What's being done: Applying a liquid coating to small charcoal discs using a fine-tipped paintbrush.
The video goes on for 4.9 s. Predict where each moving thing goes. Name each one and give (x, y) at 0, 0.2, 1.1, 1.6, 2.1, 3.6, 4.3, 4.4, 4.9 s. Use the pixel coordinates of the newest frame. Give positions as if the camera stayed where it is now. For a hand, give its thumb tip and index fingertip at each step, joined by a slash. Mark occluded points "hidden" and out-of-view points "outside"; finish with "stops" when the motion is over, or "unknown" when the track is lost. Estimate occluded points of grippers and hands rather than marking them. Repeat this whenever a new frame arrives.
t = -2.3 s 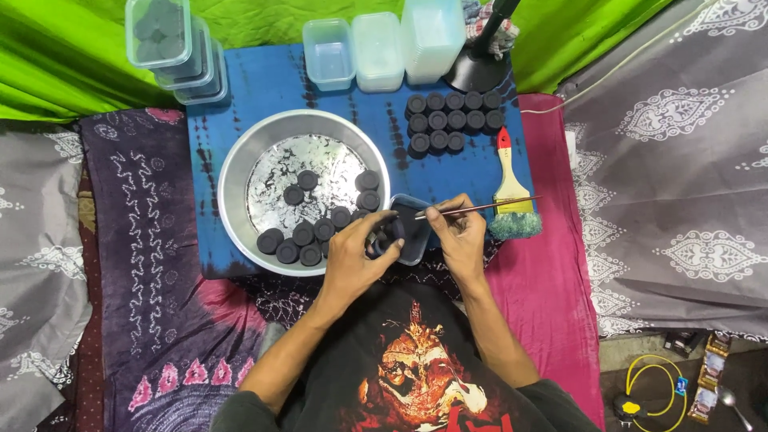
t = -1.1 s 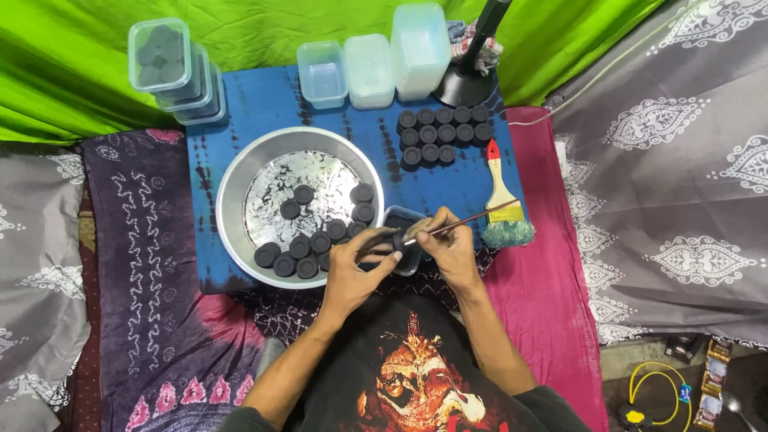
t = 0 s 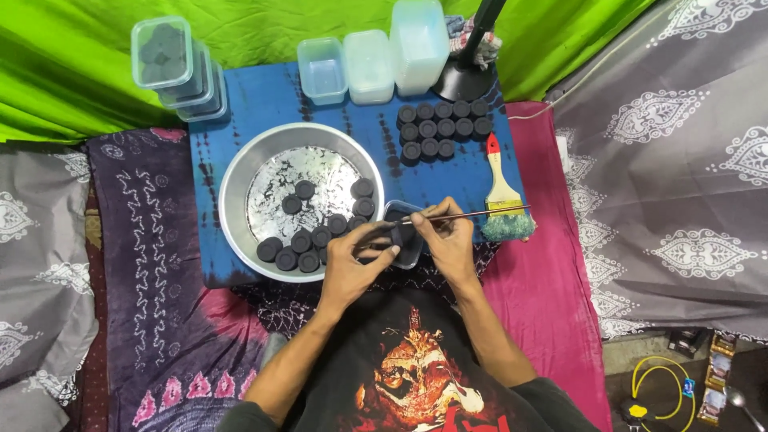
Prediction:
thin fine-tipped paintbrush: (464, 215) (462, 216) (459, 220) (463, 221) (461, 217) (460, 238) (460, 243) stops
right hand: (414, 215)/(427, 222) (412, 217)/(427, 223) (406, 222)/(421, 227) (406, 222)/(424, 228) (408, 219)/(422, 224) (398, 227)/(415, 232) (399, 230)/(415, 233) stops

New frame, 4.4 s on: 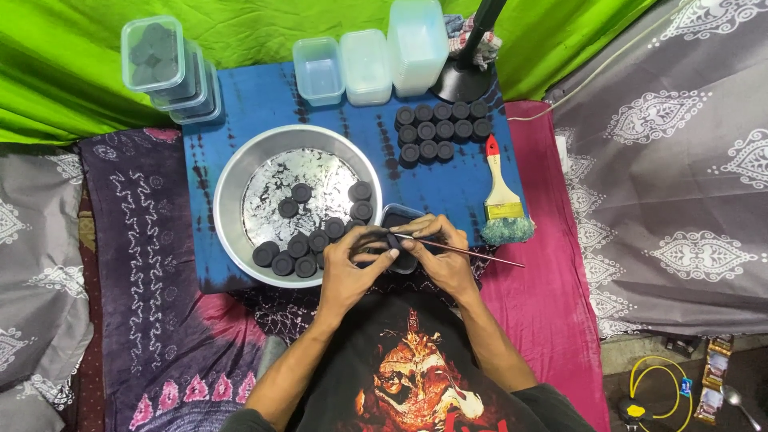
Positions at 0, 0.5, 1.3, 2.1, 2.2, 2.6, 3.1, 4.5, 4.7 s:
thin fine-tipped paintbrush: (460, 250) (460, 252) (459, 258) (460, 265) (460, 266) (462, 269) (461, 267) (464, 237) (464, 238)
right hand: (400, 237)/(416, 240) (399, 240)/(415, 243) (398, 243)/(414, 247) (398, 249)/(414, 251) (399, 250)/(416, 252) (401, 252)/(416, 255) (401, 251)/(417, 255) (406, 241)/(421, 243) (407, 239)/(422, 241)

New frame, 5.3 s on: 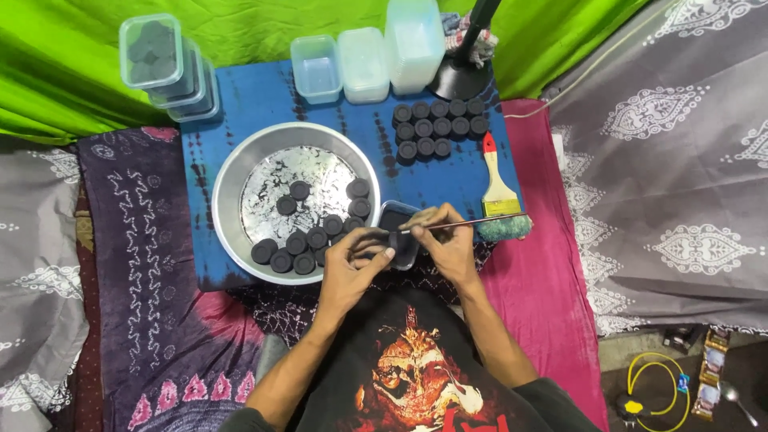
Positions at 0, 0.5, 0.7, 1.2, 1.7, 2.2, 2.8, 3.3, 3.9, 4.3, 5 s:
thin fine-tipped paintbrush: (462, 223) (463, 224) (464, 225) (463, 223) (465, 222) (461, 221) (461, 219) (460, 221) (459, 217) (457, 217) (447, 240)
left hand: (393, 252)/(387, 231) (394, 251)/(387, 232) (394, 252)/(387, 233) (393, 253)/(388, 235) (393, 252)/(386, 235) (394, 254)/(388, 238) (393, 254)/(387, 237) (393, 255)/(387, 238) (396, 257)/(388, 237) (394, 254)/(384, 228) (389, 250)/(375, 217)
right hand: (406, 227)/(422, 229) (408, 227)/(423, 230) (408, 226)/(424, 230) (406, 226)/(421, 231) (407, 229)/(422, 231) (406, 229)/(420, 230) (409, 224)/(423, 227) (404, 229)/(416, 230) (410, 227)/(421, 228) (407, 226)/(420, 227) (401, 242)/(403, 235)

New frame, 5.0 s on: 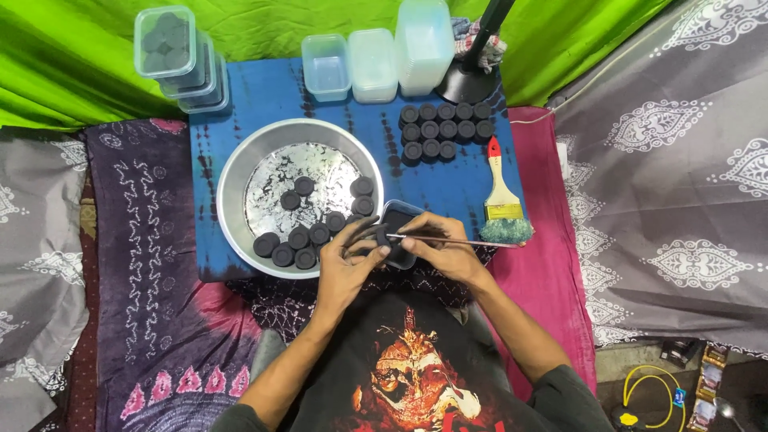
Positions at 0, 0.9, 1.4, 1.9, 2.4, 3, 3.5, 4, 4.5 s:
thin fine-tipped paintbrush: (448, 240) (457, 237) (461, 232) (463, 209) (450, 215) stops
left hand: (389, 247)/(377, 215) (394, 256)/(384, 234) (400, 256)/(386, 231) (399, 253)/(383, 226) (400, 255)/(387, 230) (397, 253)/(383, 228) (394, 253)/(383, 230) stops
right hand: (401, 240)/(404, 234) (406, 244)/(421, 237) (409, 232)/(423, 231) (417, 226)/(420, 222) (408, 227)/(414, 224) (408, 227)/(413, 224) (399, 222)/(405, 219) stops

